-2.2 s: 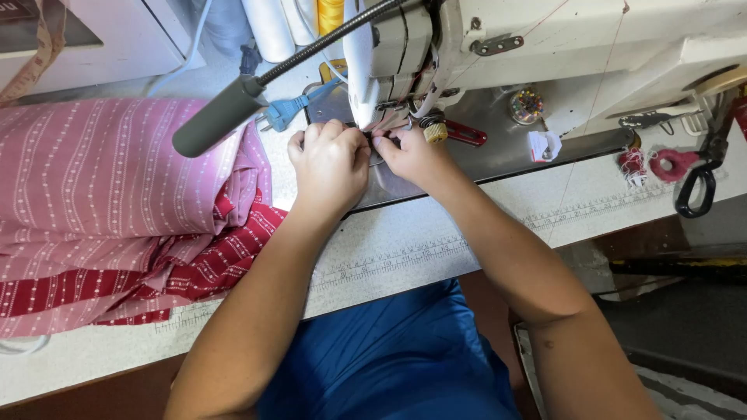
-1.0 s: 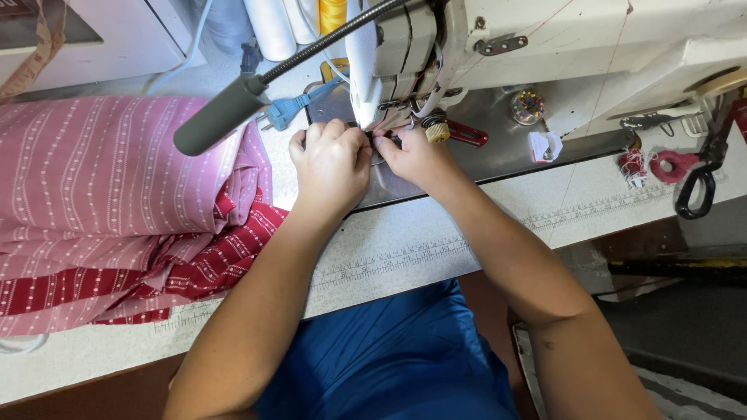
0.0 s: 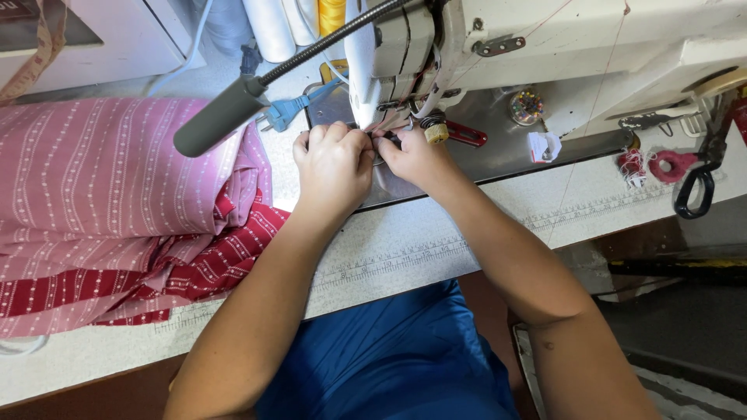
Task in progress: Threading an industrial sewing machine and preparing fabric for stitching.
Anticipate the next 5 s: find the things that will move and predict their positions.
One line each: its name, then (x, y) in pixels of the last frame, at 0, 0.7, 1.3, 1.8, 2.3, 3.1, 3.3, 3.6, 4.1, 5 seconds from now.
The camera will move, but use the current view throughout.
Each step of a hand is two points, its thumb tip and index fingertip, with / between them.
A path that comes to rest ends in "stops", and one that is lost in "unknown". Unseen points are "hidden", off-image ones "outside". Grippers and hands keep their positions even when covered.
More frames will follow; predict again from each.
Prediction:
right hand: (377, 138)/(382, 137) (377, 140)/(381, 134) (382, 142)/(384, 138) (376, 136)/(390, 140) (369, 134)/(390, 141) (367, 133)/(386, 143) (369, 135)/(389, 144) (362, 131)/(383, 137) (369, 136)/(385, 141) (364, 131)/(380, 132)

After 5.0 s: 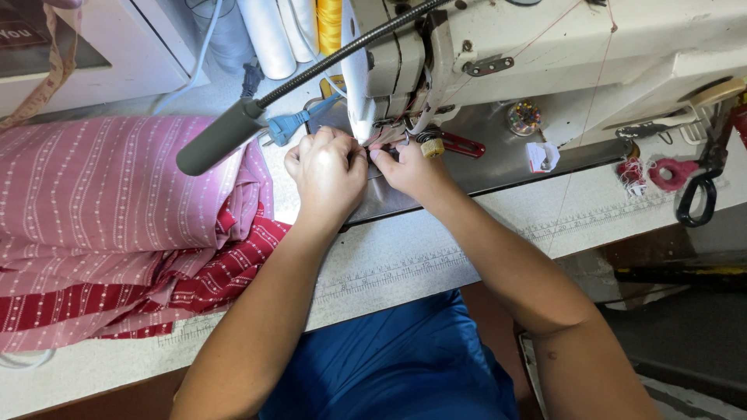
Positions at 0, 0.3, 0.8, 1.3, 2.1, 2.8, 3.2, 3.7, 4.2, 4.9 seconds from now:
right hand: (362, 144)/(378, 145) (365, 149)/(380, 149) (361, 141)/(381, 145) (359, 145)/(377, 145) (365, 142)/(382, 136) (369, 133)/(391, 122) (374, 139)/(393, 115) (374, 143)/(392, 127) (375, 146)/(388, 134) (376, 144)/(390, 128)

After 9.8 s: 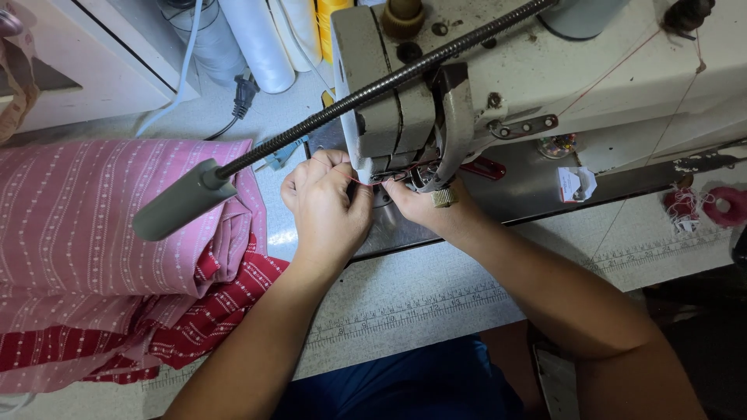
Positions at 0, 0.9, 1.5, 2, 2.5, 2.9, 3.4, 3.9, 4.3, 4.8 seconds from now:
left hand: (364, 186)/(359, 193) (362, 190)/(357, 194) (364, 187)/(360, 193) (365, 185)/(359, 190) (364, 187)/(360, 193) (372, 192)/(363, 199) stops
right hand: (382, 170)/(401, 149) (378, 175)/(398, 154) (374, 176)/(401, 146) (375, 171)/(399, 143) (380, 172)/(404, 150) (369, 175)/(389, 157) (377, 182)/(385, 177) (373, 181)/(386, 174) (377, 180)/(386, 169) (380, 178)/(393, 161)

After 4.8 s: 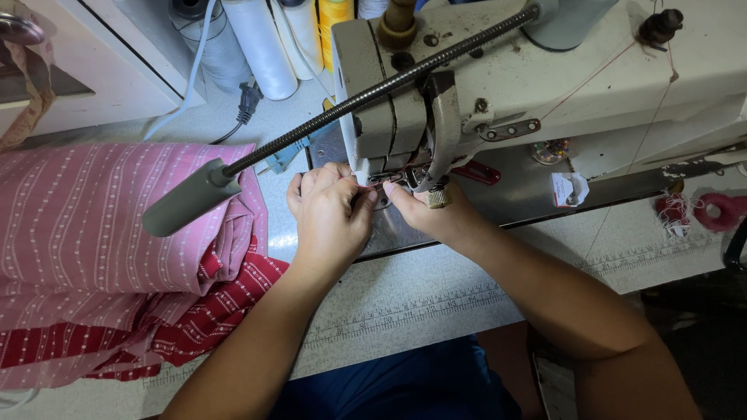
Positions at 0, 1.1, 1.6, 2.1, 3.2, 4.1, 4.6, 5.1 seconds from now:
right hand: (377, 182)/(390, 166) (372, 179)/(385, 167) (370, 177)/(381, 177) stops

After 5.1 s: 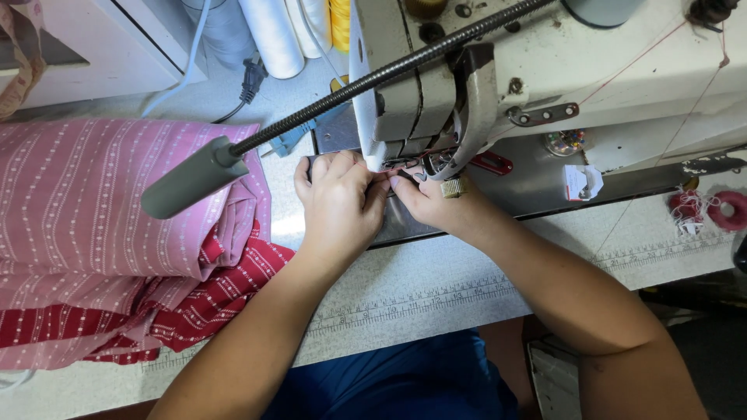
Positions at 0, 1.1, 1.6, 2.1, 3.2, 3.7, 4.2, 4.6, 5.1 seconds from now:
left hand: (387, 184)/(376, 186) (378, 186)/(372, 187) (371, 182)/(367, 186) (371, 181)/(366, 182) (366, 179)/(363, 180) (368, 179)/(365, 180) (372, 177)/(363, 178) (376, 184)/(368, 184) (376, 186)/(371, 188)

